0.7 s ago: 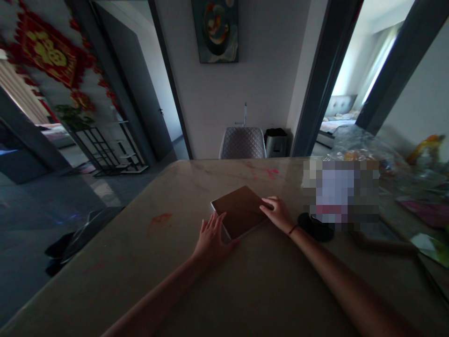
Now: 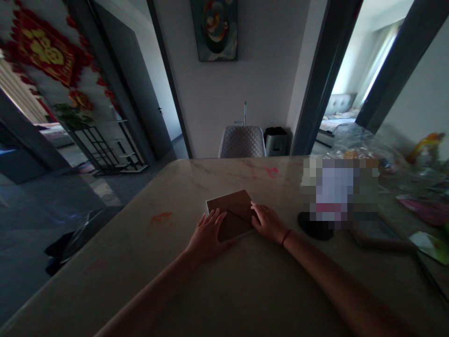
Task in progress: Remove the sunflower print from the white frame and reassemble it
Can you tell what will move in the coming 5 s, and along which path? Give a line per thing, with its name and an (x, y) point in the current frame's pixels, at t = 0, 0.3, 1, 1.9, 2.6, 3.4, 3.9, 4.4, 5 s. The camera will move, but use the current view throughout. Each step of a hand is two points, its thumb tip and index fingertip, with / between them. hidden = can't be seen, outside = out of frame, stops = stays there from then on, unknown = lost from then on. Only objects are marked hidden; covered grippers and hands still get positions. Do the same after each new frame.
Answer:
white picture frame with sunflower print: (231, 214) (231, 215) (232, 211) (235, 210) (235, 209) (238, 209) (235, 204) stops
brown backing board with stand: (231, 213) (231, 214) (232, 211) (235, 209) (235, 209) (238, 209) (235, 203) stops
left hand: (236, 242)/(225, 213) (237, 241)/(228, 214) (233, 235)/(227, 213) (223, 223)/(221, 211) (222, 224)/(219, 212) (218, 220)/(215, 212) (224, 230)/(220, 213) (220, 225)/(220, 213) (200, 212)/(198, 192)
right hand: (253, 217)/(248, 208) (251, 218)/(246, 207) (247, 217)/(247, 204) (248, 221)/(246, 205) (251, 221)/(245, 205) (264, 206)/(259, 202) (255, 206)/(255, 198) (251, 211)/(253, 202) (272, 208)/(261, 189)

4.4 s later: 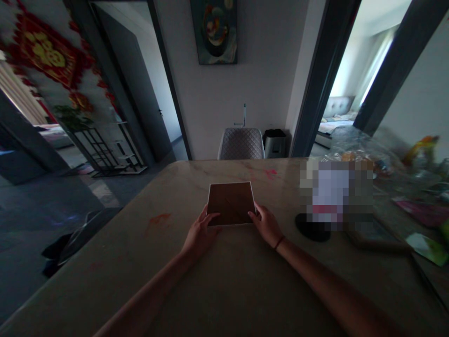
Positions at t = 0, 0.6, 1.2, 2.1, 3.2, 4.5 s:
white picture frame with sunflower print: (231, 203) (233, 205) (234, 204) (239, 196) (225, 200) (232, 201)
brown backing board with stand: (231, 203) (233, 204) (234, 204) (239, 196) hidden hidden
left hand: (218, 227)/(219, 215) (199, 214)/(196, 194) (214, 219)/(214, 214) (228, 233)/(231, 223) (202, 208)/(210, 212) (212, 218)/(216, 216)
right hand: (250, 213)/(251, 204) (270, 210)/(259, 191) (253, 207)/(257, 216) (243, 214)/(248, 216) (241, 218)/(242, 214) (253, 217)/(251, 209)

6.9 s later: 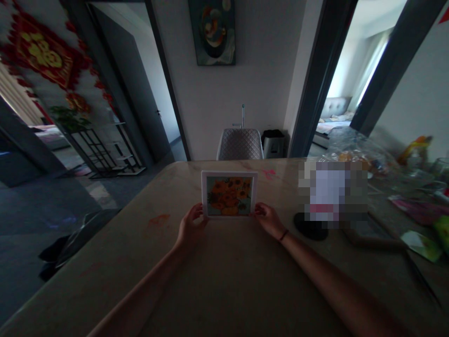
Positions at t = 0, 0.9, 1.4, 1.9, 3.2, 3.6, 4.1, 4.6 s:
white picture frame with sunflower print: (229, 196) (220, 196) (221, 201) (235, 220) (229, 202) (227, 203) (227, 204) (228, 220)
brown backing board with stand: hidden hidden hidden hidden (227, 205) (227, 204) (227, 205) (228, 220)
left hand: (209, 217)/(204, 205) (208, 219)/(221, 203) (208, 222)/(226, 212) (219, 235)/(234, 229) (209, 218)/(203, 209) (212, 221)/(210, 218) (213, 218)/(195, 197) (200, 205)/(202, 211)
right hand: (250, 213)/(252, 209) (242, 218)/(241, 216) (252, 206)/(248, 205) (261, 208)/(258, 193) (259, 193)/(260, 192) (253, 204)/(252, 191) (254, 205)/(251, 194) (253, 204)/(249, 198)

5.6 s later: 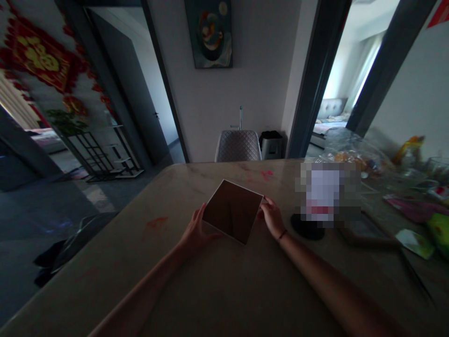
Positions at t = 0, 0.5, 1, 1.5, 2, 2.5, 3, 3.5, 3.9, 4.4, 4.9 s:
left hand: (219, 232)/(206, 203) (220, 234)/(213, 212) (219, 232)/(212, 212) (215, 224)/(211, 213) (216, 225)/(208, 212) (216, 226)/(208, 219) (218, 227)/(215, 231) (223, 232)/(215, 211) (215, 233)/(218, 214) (226, 236)/(230, 235) (228, 237)/(231, 237)
right hand: (261, 203)/(261, 196) (264, 206)/(263, 203) (263, 209)/(264, 207) (255, 207)/(257, 200) (237, 232)/(237, 215) (238, 228)/(234, 221) (233, 232)/(232, 234) (236, 233)/(230, 235) (242, 220)/(244, 207) (244, 217)/(244, 211) (244, 216)/(243, 209)

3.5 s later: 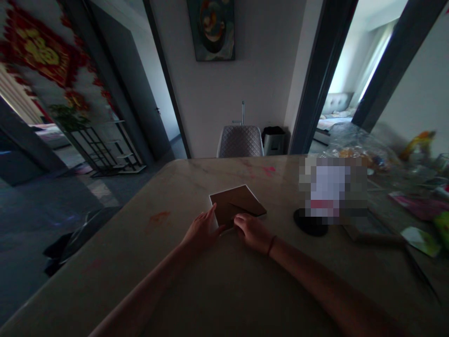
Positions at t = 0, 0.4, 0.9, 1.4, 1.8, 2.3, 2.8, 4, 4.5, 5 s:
white picture frame with sunflower print: (236, 206) (236, 209) (238, 208) (237, 208) (237, 209) (236, 210) (244, 218) (242, 219) (240, 221) (240, 223)
brown backing board with stand: (236, 205) (236, 209) (237, 208) (236, 208) (237, 209) (235, 209) (243, 218) (241, 219) stops
left hand: (224, 227)/(217, 206) (217, 228)/(220, 209) (228, 231)/(232, 230) (230, 232)/(233, 233) (229, 232)/(229, 234) (230, 233)/(233, 232) (231, 237)/(239, 237) (226, 228)/(230, 225) (213, 219)/(211, 220) (213, 222)/(211, 221)
right hand: (238, 229)/(232, 230) (244, 216)/(246, 203) (246, 213)/(246, 206) (246, 212)/(245, 205) (246, 211)/(246, 204) (243, 215)/(244, 209) (242, 218)/(251, 200) (243, 222)/(244, 211) (241, 219)/(242, 209) (241, 216)/(242, 207)

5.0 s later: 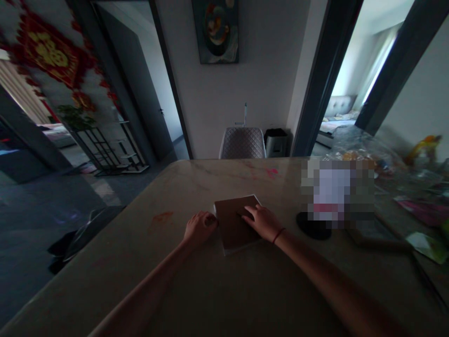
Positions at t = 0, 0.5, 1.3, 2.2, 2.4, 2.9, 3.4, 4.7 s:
white picture frame with sunflower print: (243, 224) (243, 222) (243, 222) (243, 221) (243, 220) (250, 216) (251, 216) (245, 216)
brown backing board with stand: (241, 222) (242, 222) (238, 223) (240, 221) (240, 220) (227, 220) (217, 217) (194, 213)
left hand: (216, 222)/(214, 222) (213, 220)/(214, 220) (216, 217)/(214, 227) (217, 217)/(213, 228) (217, 215)/(212, 226) (207, 215)/(197, 226) (196, 209)/(196, 213) (209, 216)/(206, 208)
right hand: (244, 217)/(245, 209) (244, 220)/(245, 210) (240, 220)/(242, 210) (261, 207)/(257, 204) (261, 205)/(259, 199) stops

